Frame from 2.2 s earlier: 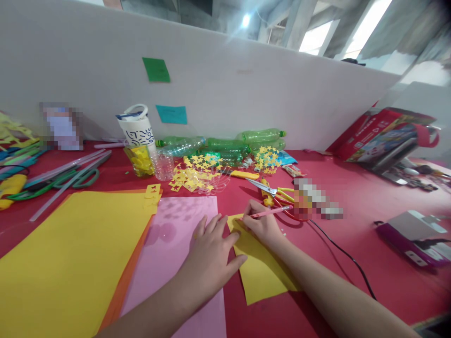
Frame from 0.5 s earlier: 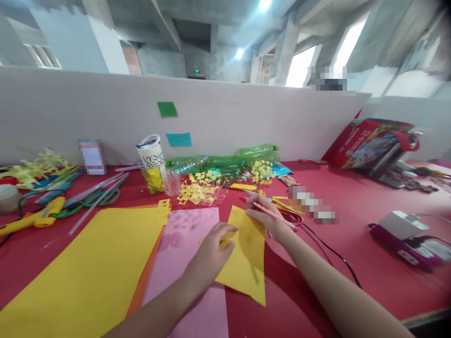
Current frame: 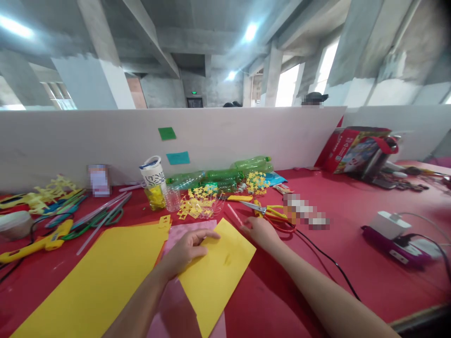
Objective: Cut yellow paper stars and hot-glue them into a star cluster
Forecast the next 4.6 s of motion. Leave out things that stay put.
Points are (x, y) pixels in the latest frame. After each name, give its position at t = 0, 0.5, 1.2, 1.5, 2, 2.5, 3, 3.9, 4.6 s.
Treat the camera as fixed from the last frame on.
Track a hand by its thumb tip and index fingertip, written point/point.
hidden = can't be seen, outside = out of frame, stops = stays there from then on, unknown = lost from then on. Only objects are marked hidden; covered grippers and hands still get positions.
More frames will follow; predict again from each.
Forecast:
small yellow paper sheet: (215, 270) (210, 267) (208, 286) (216, 248) (213, 221) (210, 225) (198, 223) (174, 220) (170, 216)
pink pencil: (237, 217) (226, 222) stops
red-handled scissors: (265, 211) (265, 211) (236, 224) (258, 209) (267, 209) (264, 216) (250, 216) (235, 241) (231, 246)
left hand: (207, 252)/(218, 235) (203, 250)/(214, 233) (206, 253)/(219, 234) (231, 273)/(234, 259) (216, 241)/(221, 251) (212, 243)/(221, 238) unknown
right hand: (244, 225)/(245, 224) (276, 218)/(273, 212) (229, 240)/(236, 234) (240, 223)/(247, 218) (242, 223)/(250, 220) (237, 231)/(245, 227) (233, 232)/(240, 229) (226, 253)/(238, 259) (223, 255)/(237, 261)

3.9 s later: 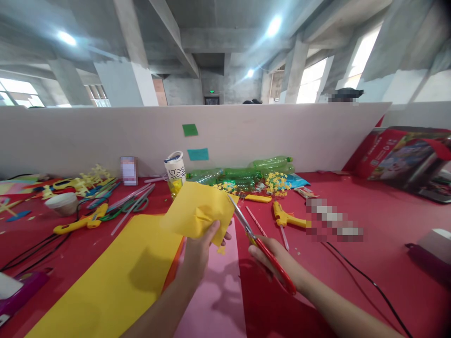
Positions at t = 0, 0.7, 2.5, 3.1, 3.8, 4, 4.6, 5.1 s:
small yellow paper sheet: (199, 212) (197, 207) (251, 212) (194, 184) (221, 193) (222, 193) (210, 188) (217, 199)
red-handled scissors: (257, 241) (253, 245) (297, 219) (259, 245) (256, 247) (255, 245) (259, 243) (267, 222)
right hand: (249, 252)/(261, 260) (246, 254)/(260, 262) (267, 223)/(266, 221) (255, 256)/(270, 256) (251, 258)/(268, 259) (253, 255)/(270, 257) (254, 253)/(266, 251) (256, 234)/(264, 231)

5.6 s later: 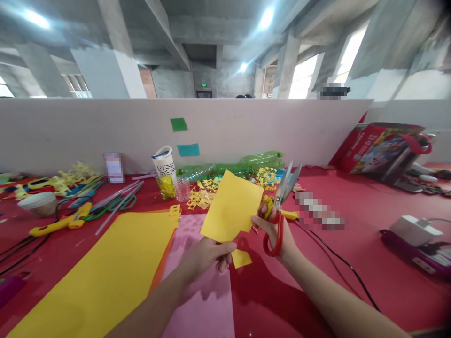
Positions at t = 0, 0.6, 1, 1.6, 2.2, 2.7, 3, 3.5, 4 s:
small yellow paper sheet: (233, 207) (254, 206) (250, 207) stops
red-handled scissors: (278, 207) (281, 199) (253, 219) (244, 237) (240, 241) (240, 241) (237, 242) stops
small yellow paper cutout: (241, 258) (241, 258) (236, 242) (201, 208) (206, 215) (208, 214) (203, 211) stops
left hand: (235, 243)/(232, 261) (226, 232)/(226, 229) (230, 241)/(228, 235) (203, 214)/(204, 221) (208, 217)/(209, 226) (211, 219)/(211, 227) (207, 217)/(207, 224) stops
right hand: (254, 217)/(264, 213) (267, 204)/(277, 204) (242, 234)/(246, 229) (238, 249)/(248, 247) (233, 249)/(247, 256) (233, 252)/(247, 257) (232, 254)/(245, 262) stops

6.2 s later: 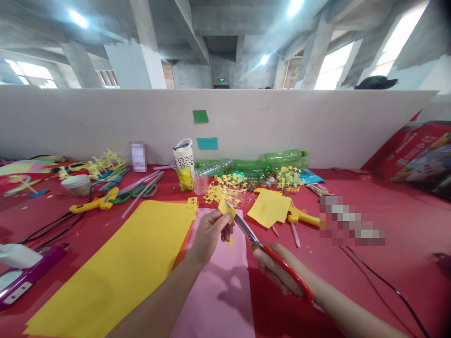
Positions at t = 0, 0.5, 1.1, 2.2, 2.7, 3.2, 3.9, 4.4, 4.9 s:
left hand: (230, 214)/(232, 228) (229, 214)/(232, 227) (219, 207)/(223, 216) (221, 209)/(224, 217) (221, 210)/(223, 218) (221, 210)/(223, 219) (223, 212)/(228, 223) (227, 215)/(230, 226) (228, 215)/(231, 226)

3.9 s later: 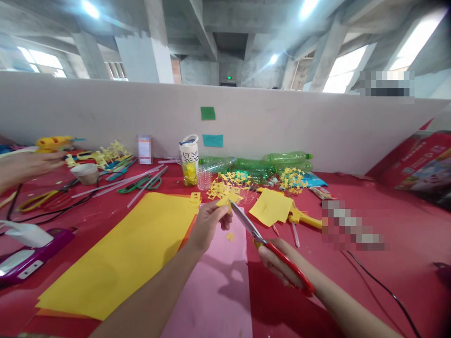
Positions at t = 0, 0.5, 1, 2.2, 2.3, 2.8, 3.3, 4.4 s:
left hand: (227, 207)/(231, 218) (231, 210)/(234, 221) (232, 210)/(235, 221) (223, 202)/(227, 211) (224, 202)/(226, 212) (225, 203)/(226, 214) (226, 203)/(229, 210) (224, 203)/(224, 213)

